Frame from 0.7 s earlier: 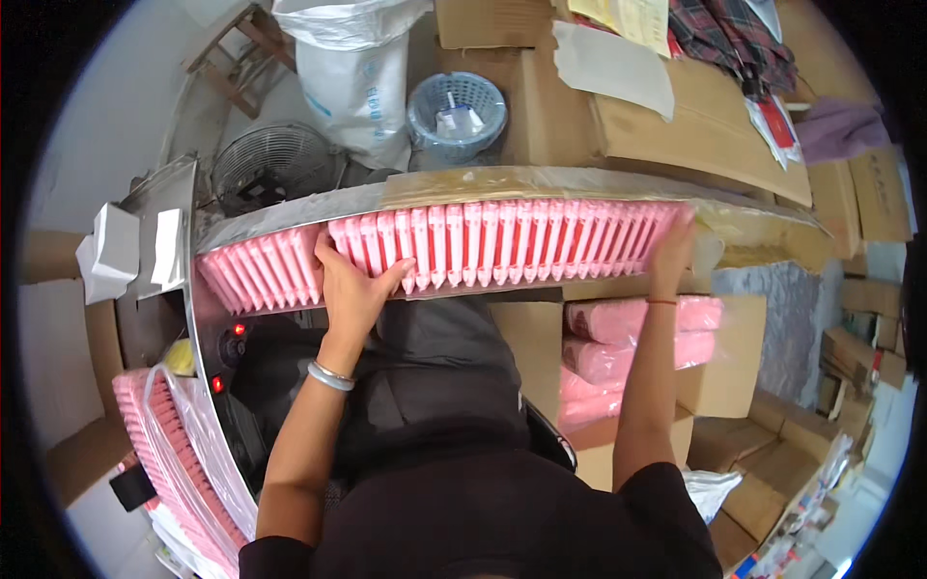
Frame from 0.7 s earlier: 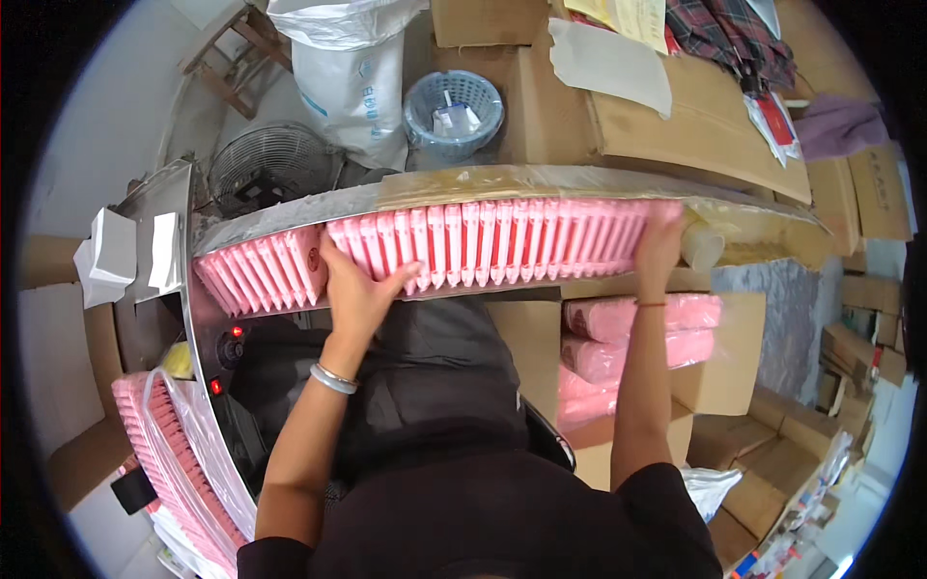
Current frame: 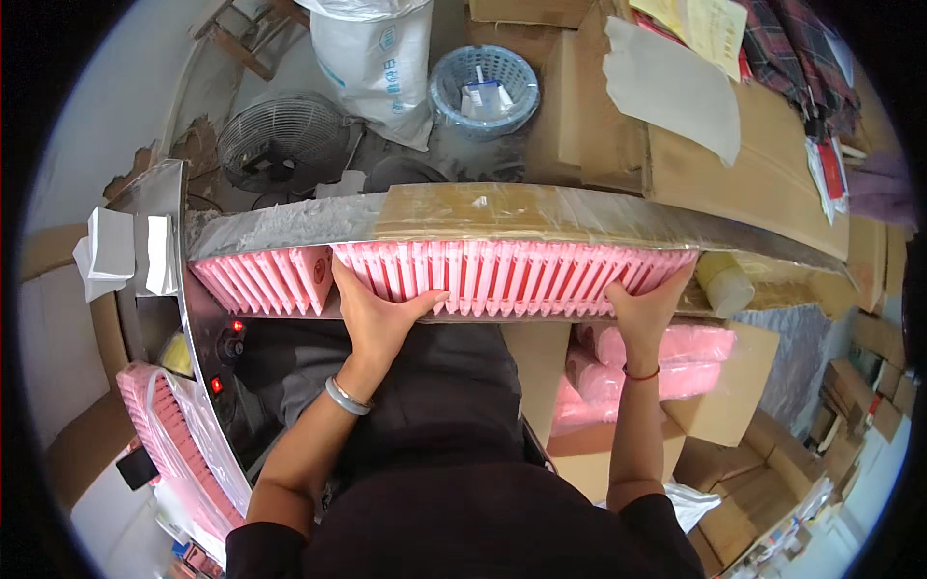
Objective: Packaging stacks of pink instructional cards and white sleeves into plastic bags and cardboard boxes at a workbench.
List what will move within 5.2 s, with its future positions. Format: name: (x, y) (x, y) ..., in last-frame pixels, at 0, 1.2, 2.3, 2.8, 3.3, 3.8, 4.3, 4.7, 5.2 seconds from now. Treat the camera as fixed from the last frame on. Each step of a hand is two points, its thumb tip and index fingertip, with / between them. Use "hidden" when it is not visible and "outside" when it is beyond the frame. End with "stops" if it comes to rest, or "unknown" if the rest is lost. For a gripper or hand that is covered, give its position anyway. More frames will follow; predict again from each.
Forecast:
long row of pink packets: (510, 278) (242, 479) (225, 470) (221, 458) (223, 458) (246, 427) (208, 512) (154, 541) (177, 506)
clear plastic bag of pink packets: (181, 446) (181, 446) (196, 457) (202, 445) (210, 438) (226, 405) (208, 474) (162, 467) (187, 470)
left hand: (439, 292)/(348, 242) (302, 547)/(283, 552) (282, 547)/(286, 552) (275, 529)/(291, 538) (291, 531)/(273, 530) (293, 531)/(283, 535) (272, 577)/(275, 576) outside (196, 563)/(186, 578)
right hand: (615, 279)/(690, 245) (224, 438)/(164, 377) (188, 370)/(173, 334) (219, 366)/(187, 353) (224, 349)/(190, 332) (228, 338)/(213, 335) (134, 329)/(126, 333) unknown

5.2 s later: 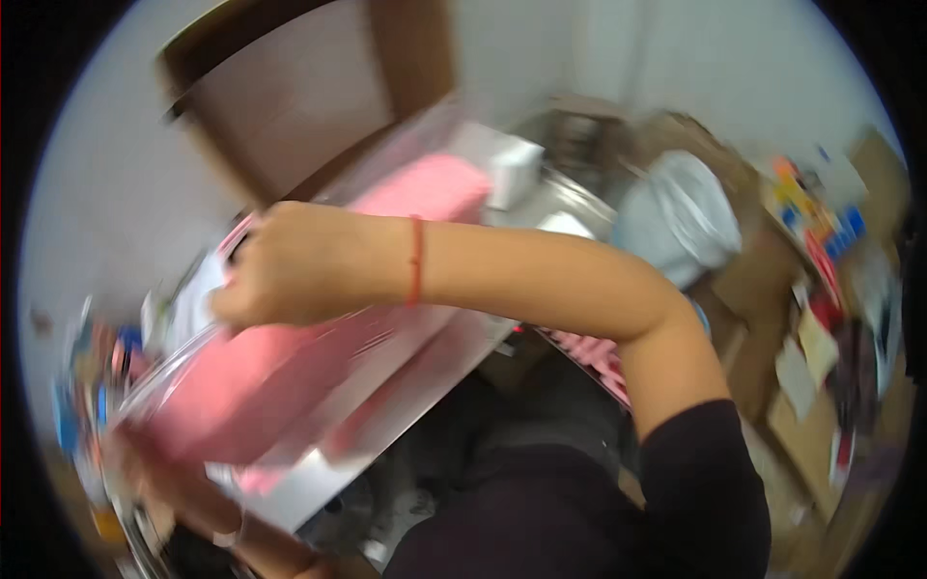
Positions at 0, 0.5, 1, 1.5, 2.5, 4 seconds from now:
long row of pink packets: (297, 347) (793, 497) outside hidden hidden hidden
clear plastic bag of pink packets: (311, 340) (786, 481) outside outside stops
short row of pink packets: (594, 359) (594, 359) (624, 360) (585, 334) (587, 306) (587, 306)
yellowish tape roll: hidden hidden (758, 500) (756, 503) hidden (677, 425)
left hand: (169, 381)/(138, 369) (646, 174)/(696, 110) (621, 395)/(648, 387) (594, 379)/(622, 355) (435, 456)/(431, 456) outside
right hand: (243, 329)/(253, 306) (769, 521)/(785, 520) outside (743, 516)/(754, 518) (446, 384)/(432, 366) outside

